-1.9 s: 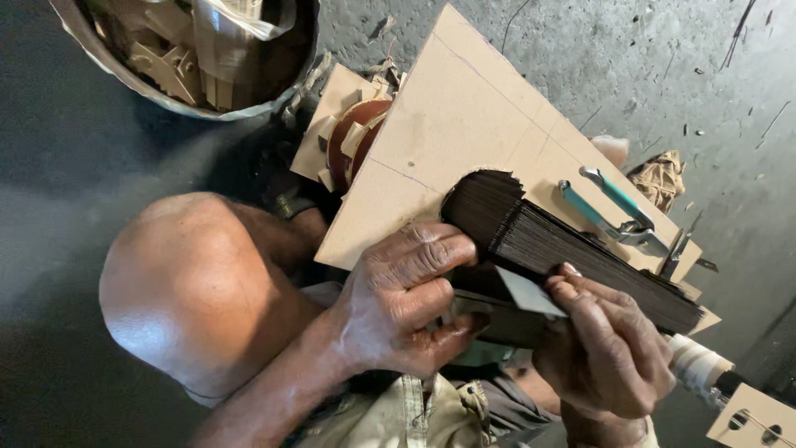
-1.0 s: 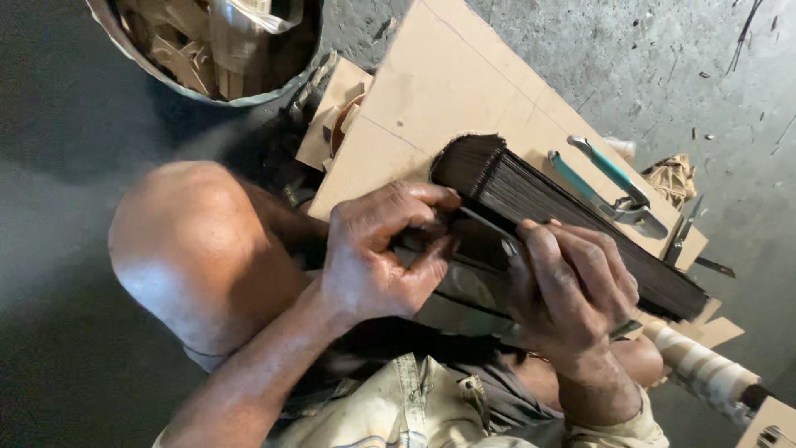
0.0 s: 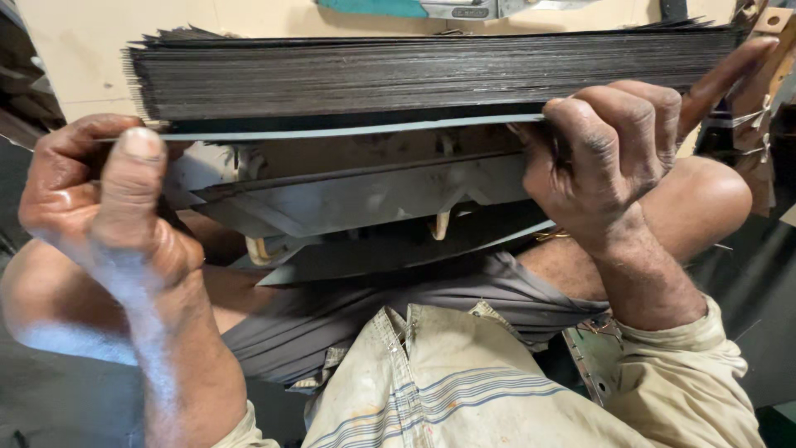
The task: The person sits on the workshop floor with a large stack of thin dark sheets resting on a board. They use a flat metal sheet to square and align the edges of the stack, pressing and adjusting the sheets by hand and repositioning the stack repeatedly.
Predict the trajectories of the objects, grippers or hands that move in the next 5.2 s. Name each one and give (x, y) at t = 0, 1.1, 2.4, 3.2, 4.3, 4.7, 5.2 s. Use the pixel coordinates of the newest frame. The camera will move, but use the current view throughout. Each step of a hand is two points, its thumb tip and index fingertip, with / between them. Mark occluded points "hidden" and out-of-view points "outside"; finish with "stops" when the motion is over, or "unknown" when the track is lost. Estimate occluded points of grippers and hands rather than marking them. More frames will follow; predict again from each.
thin grey metal sheet with pointed ends: (423, 193) (423, 193) (423, 193) (430, 158) (414, 189) (414, 191) (436, 185)
left hand: (143, 139)/(129, 133) (193, 133)/(79, 114) (274, 143)/(248, 129) (336, 195)/(367, 143) (520, 168)/(503, 180) (511, 179)/(495, 191) (536, 176)/(528, 177)
right hand: (535, 117)/(553, 105) (542, 119)/(546, 99) (487, 277)/(463, 239) (699, 159)/(725, 151) (601, 125)/(655, 108) (597, 124)/(647, 111) (606, 120)/(648, 112)

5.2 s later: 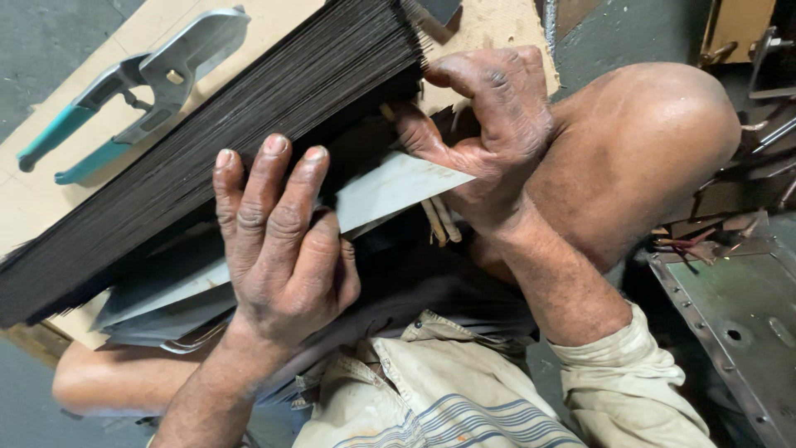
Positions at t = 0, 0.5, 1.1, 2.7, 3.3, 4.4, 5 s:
thin grey metal sheet with pointed ends: (298, 230) (293, 154) (297, 153) hidden (292, 146) hidden hidden
thin grey metal sheet with pointed ends: hidden hidden hidden (265, 250) (265, 250) (265, 250) (257, 204)
left hand: (325, 218)/(328, 217) (290, 159)/(290, 148) (293, 161)/(308, 150) (170, 252)/(185, 250) (149, 248)/(153, 247) (233, 278)/(177, 254) (287, 236)/(241, 219)

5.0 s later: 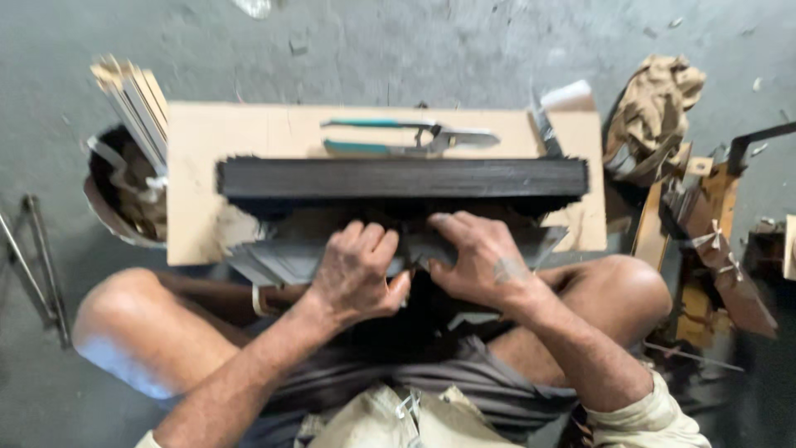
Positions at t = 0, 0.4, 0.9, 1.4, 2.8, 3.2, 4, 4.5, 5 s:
thin grey metal sheet with pointed ends: (408, 246) (407, 244) (389, 255) (325, 254) (337, 247) (339, 245) (321, 244) (299, 210) (280, 207)
left hand: (405, 276)/(390, 250) (404, 273)/(393, 235) (273, 253)/(251, 240) (261, 255)/(223, 226) (264, 228)/(166, 192) (262, 226)/(171, 191) (261, 225)/(167, 192) (255, 248)/(171, 206) (254, 269)/(233, 251)
right hand: (434, 261)/(434, 219) (428, 255)/(423, 216) (432, 235)/(423, 223) (312, 245)/(296, 240) (326, 253)/(325, 245) (326, 255)/(324, 248) (318, 244)/(310, 239) (314, 209)/(304, 201) (292, 207)/(292, 196)

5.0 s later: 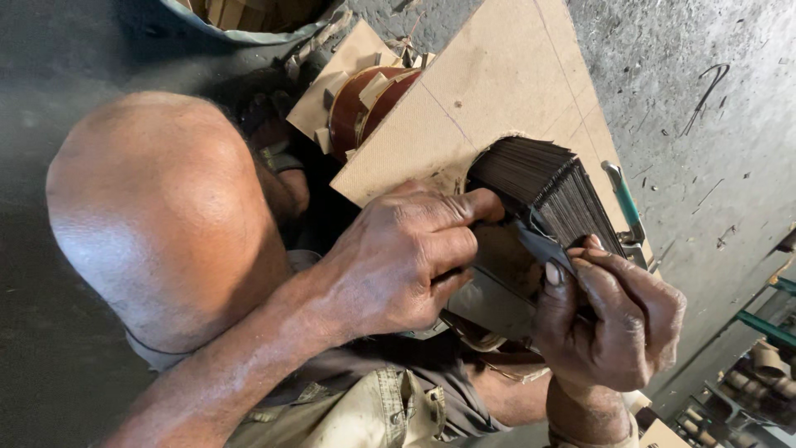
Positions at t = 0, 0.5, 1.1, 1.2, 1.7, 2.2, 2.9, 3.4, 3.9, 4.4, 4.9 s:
thin grey metal sheet with pointed ends: (566, 264) (560, 257) (561, 264) (569, 283) (579, 300) (557, 297) (549, 293) (550, 295) (546, 295) (551, 294) (581, 309)
left hand: (461, 285)/(465, 256) (462, 308)/(438, 274) (496, 256)/(503, 168) (522, 257)/(530, 164) (464, 190)/(454, 155) (456, 202)/(444, 169) (447, 212)/(439, 163) (457, 218)/(434, 168) (433, 222)/(406, 172) (511, 252)/(547, 254) (520, 260)/(553, 278)
right hand: (565, 265)/(584, 262) (560, 258)/(576, 256) (546, 248)/(568, 246) (556, 267)/(583, 263) (582, 330)/(602, 333) (588, 339)/(608, 340) (569, 330)/(589, 326) (567, 322)/(584, 322) (571, 311)/(592, 327) (599, 334)/(620, 342) (596, 343)/(610, 338)

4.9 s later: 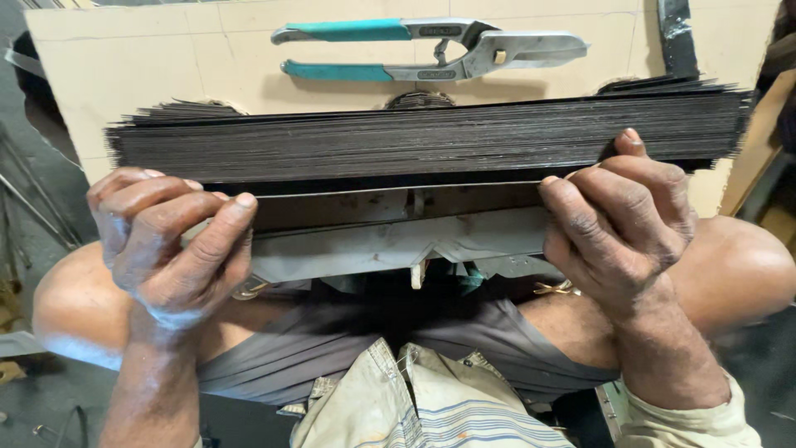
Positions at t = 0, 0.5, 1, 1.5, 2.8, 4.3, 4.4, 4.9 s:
thin grey metal sheet with pointed ends: (429, 239) (429, 239) (429, 239) (429, 239) (422, 217) (421, 228) (424, 224) (426, 208)
left hand: (246, 205)/(257, 203) (258, 208)/(264, 202) (265, 208)/(269, 204) (286, 204)/(278, 206) (398, 272)/(382, 215) (408, 273)/(420, 226) (393, 266)/(417, 237) (519, 227)/(562, 201)
right hand: (566, 194)/(546, 179) (561, 203)/(546, 181) (568, 194)/(548, 179) (574, 195)/(550, 182) (453, 268)/(456, 223) (494, 265)/(507, 241) (543, 257)/(562, 234) (623, 232)/(652, 232)

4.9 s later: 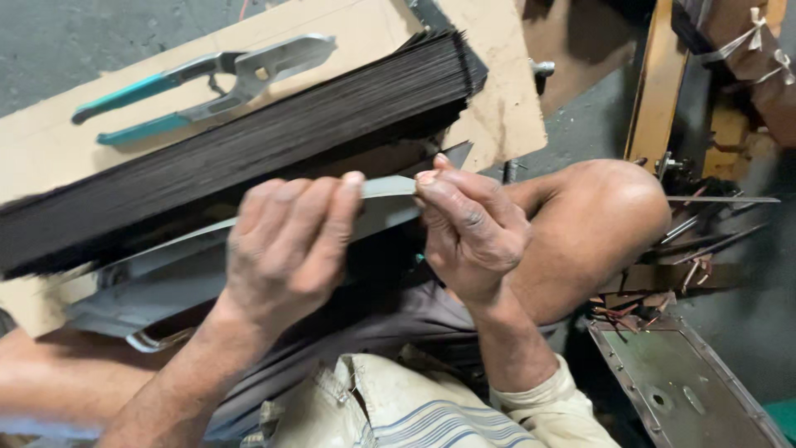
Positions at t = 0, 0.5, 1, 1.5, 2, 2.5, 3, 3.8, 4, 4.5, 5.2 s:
thin grey metal sheet with pointed ends: (274, 218) (272, 227) (274, 225) (287, 187) (339, 145) (351, 143) (358, 154) (310, 182) (305, 179) stops
left hand: (333, 210)/(341, 176) (373, 214)/(371, 192) (375, 221)/(373, 194) (344, 203)/(354, 169) (358, 168)/(382, 127) (376, 166)/(402, 126) (391, 162)/(412, 129) (207, 228)/(194, 219) (201, 227)/(183, 214) (210, 220)/(188, 211) (207, 214)/(205, 204)
right hand: (427, 185)/(435, 177) (435, 151)/(466, 126) (434, 144)/(465, 131) (430, 152)/(460, 135) (423, 173)/(447, 142) (438, 168)/(448, 138) (428, 163)/(452, 134) (449, 161)/(427, 154) (457, 155)/(443, 150) (457, 147)/(447, 147) (456, 148)/(436, 145)

